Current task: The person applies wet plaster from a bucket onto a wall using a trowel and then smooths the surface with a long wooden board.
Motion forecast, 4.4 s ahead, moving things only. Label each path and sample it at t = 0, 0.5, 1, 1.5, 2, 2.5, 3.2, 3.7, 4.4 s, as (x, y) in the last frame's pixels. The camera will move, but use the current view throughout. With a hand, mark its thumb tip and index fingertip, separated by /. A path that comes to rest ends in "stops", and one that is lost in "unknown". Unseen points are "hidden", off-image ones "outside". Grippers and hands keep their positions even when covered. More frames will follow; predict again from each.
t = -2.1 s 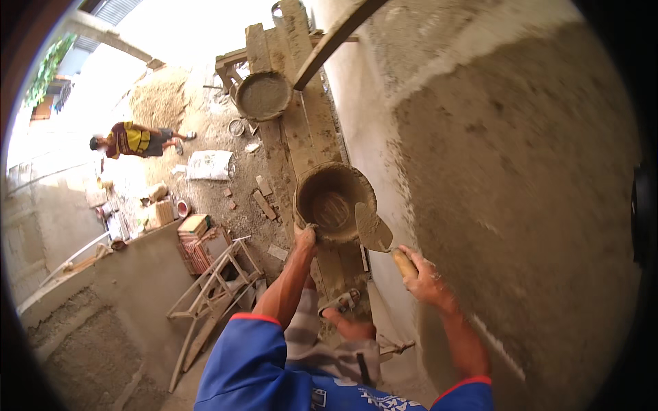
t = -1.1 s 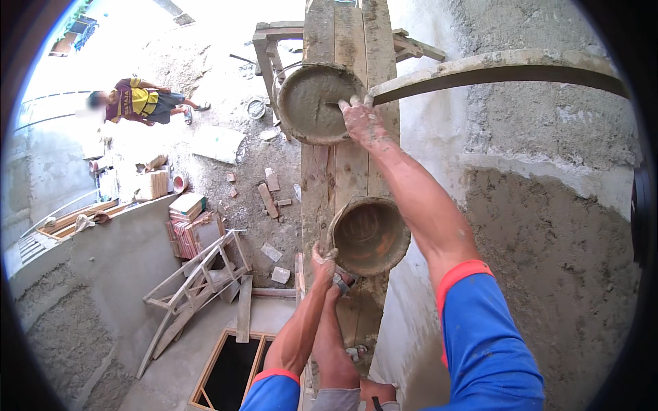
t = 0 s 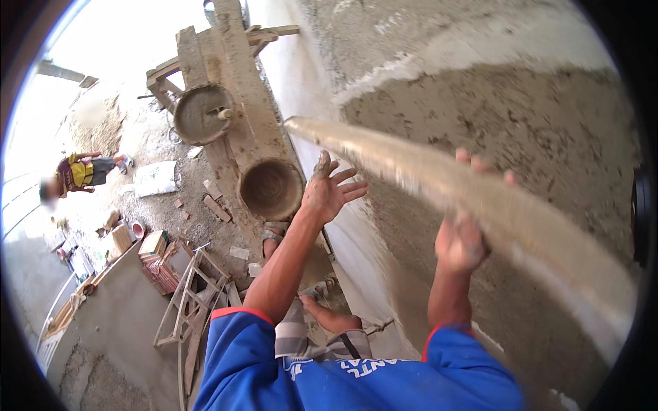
long wooden board: (452, 187) (419, 324) (355, 256) (350, 209) (361, 203) (372, 213) (380, 209) (393, 219) (412, 268)
left hand: (325, 154)/(340, 165) (385, 278)/(384, 278) (345, 232)/(336, 228) (340, 182)/(335, 181) (353, 174)/(347, 171) (368, 188)/(362, 186) (367, 165)/(366, 162) (387, 188)/(384, 185) (397, 241)/(393, 232)
right hand: (464, 215)/(510, 168) (453, 376)/(454, 360) (384, 317)/(379, 310) (371, 259)/(366, 256) (380, 257)/(376, 251) (394, 275)/(391, 269) (392, 263)/(390, 256) (407, 287)/(406, 278) (427, 345)/(428, 335)

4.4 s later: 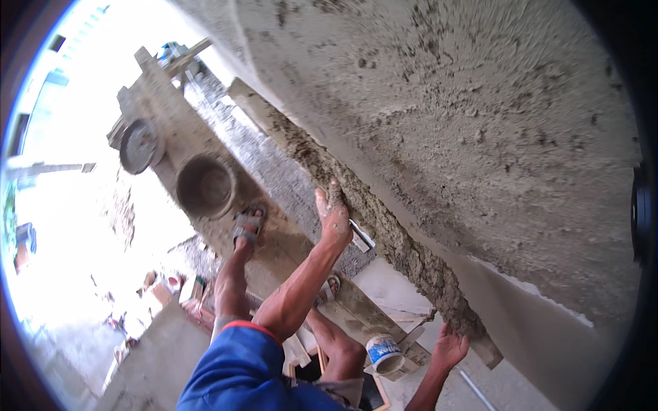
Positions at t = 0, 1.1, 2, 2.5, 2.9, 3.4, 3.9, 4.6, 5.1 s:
long wooden board: (370, 216) (285, 238) (391, 307) (327, 212) (313, 170) (328, 156) (355, 178) (366, 180) (365, 172)
left hand: (332, 183)/(330, 175) (204, 230)/(227, 197) (318, 252)/(329, 247) (297, 178)/(300, 181) (287, 137)/(292, 141) (293, 116)/(293, 121) (311, 119)/(313, 124) (301, 105)/(307, 98) (283, 72)/(293, 72)
right hand: (466, 336)/(465, 319) outside/(102, 366) (495, 383)/(494, 367) (401, 293)/(398, 285) (371, 238)/(367, 233) (391, 232)/(387, 225) (420, 260)/(418, 254) (430, 261)/(432, 256) (422, 242)/(428, 241)

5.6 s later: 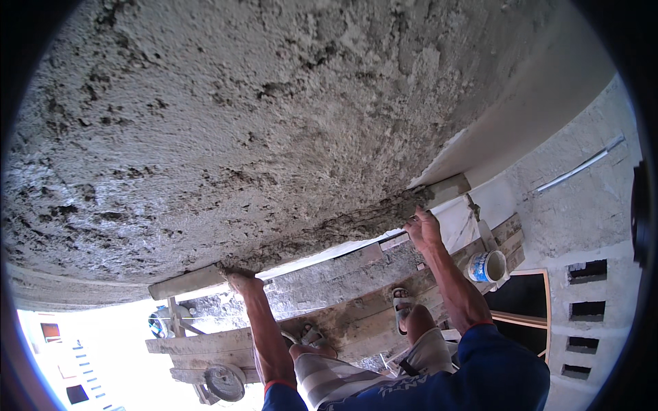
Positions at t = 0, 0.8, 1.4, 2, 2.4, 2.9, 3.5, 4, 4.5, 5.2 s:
long wooden board: (317, 238) (382, 253) (398, 291) (293, 341) (251, 352) (274, 351) (417, 299) (370, 308) (315, 291) (289, 265)
left hand: (224, 265)/(225, 255) (245, 296)/(243, 280) (308, 332)/(310, 319) (293, 377)/(284, 352) (298, 387)/(293, 357) (273, 360)/(278, 334) (338, 339)/(338, 331) (325, 333)/(322, 332) (281, 302)/(282, 303) (256, 273)/(260, 274)
right hand: (418, 205)/(412, 199) (516, 201)/(505, 186) (553, 189)/(533, 169) outside/(199, 401) outside/(203, 400) unknown

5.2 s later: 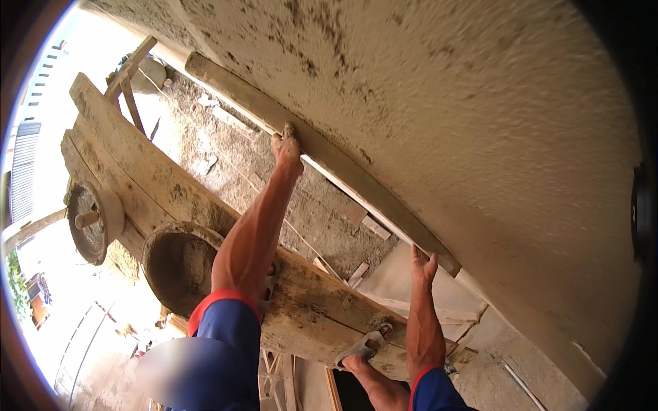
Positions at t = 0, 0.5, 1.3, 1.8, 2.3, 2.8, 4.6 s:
long wooden board: (334, 162) (404, 177) (570, 308) (556, 274) hidden (609, 275) hidden
left hand: (288, 119)/(286, 125) (370, 114)/(341, 113) unknown
right hand: (439, 249)/(431, 238) (520, 314)/(517, 298) (572, 357)/(567, 340) (581, 356)/(567, 342) unknown

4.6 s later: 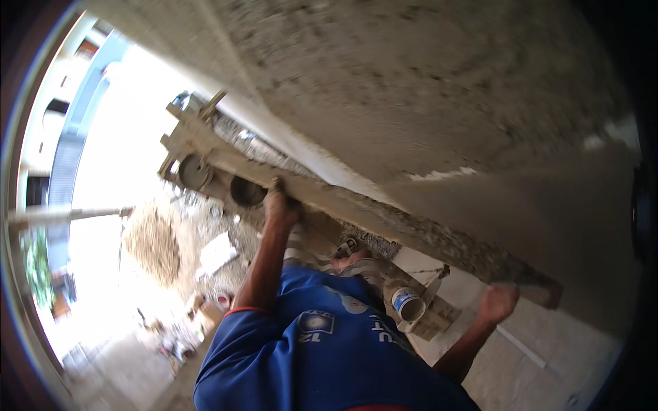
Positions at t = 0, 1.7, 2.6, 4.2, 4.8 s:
long wooden board: (370, 214) (155, 270) (147, 240) (157, 245) (194, 266)
left hand: (276, 178)/(288, 174) (129, 302)/(124, 292) (179, 215)/(167, 220) (185, 219)/(168, 217) (203, 269)/(194, 267)
right hand: (511, 301)/(514, 286) (253, 196)/(250, 203) (328, 215)/(332, 208) (251, 196)/(251, 194) (247, 178)/(242, 174)

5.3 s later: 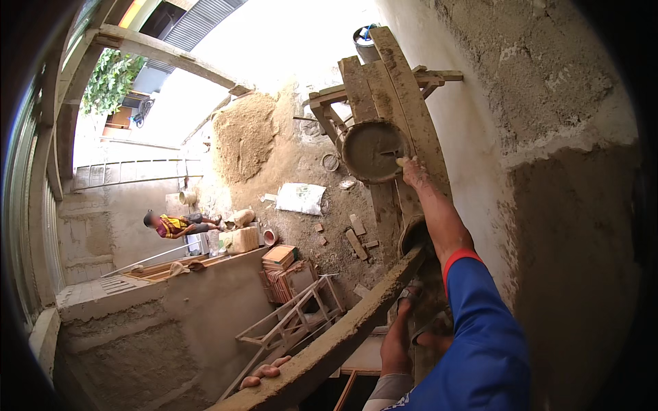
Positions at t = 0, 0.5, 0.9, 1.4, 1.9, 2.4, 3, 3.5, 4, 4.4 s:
wooden-handled trowel: (397, 158) (452, 212) (485, 363) (402, 368) (432, 274) (473, 351) (446, 264) (497, 381) (442, 301) (444, 260)
long wooden board: (334, 344) (265, 404) (273, 395) (287, 399) (358, 392) (321, 396) (332, 390) outside outside outside
left hand: (255, 393)/(253, 374) outside/(284, 390) (333, 391)/(327, 377) (348, 386)/(346, 379) outside/(326, 394) (335, 401)/(305, 381) outside/(282, 395) outside unknown
right hand: (406, 162)/(405, 155) (490, 242)/(481, 236) (460, 390)/(461, 368) (391, 400)/(407, 380) (420, 297)/(428, 292) (460, 373)/(467, 345) (440, 294)/(448, 285) (480, 404)/(485, 369) (448, 320)/(451, 301) (436, 284)/(442, 272)

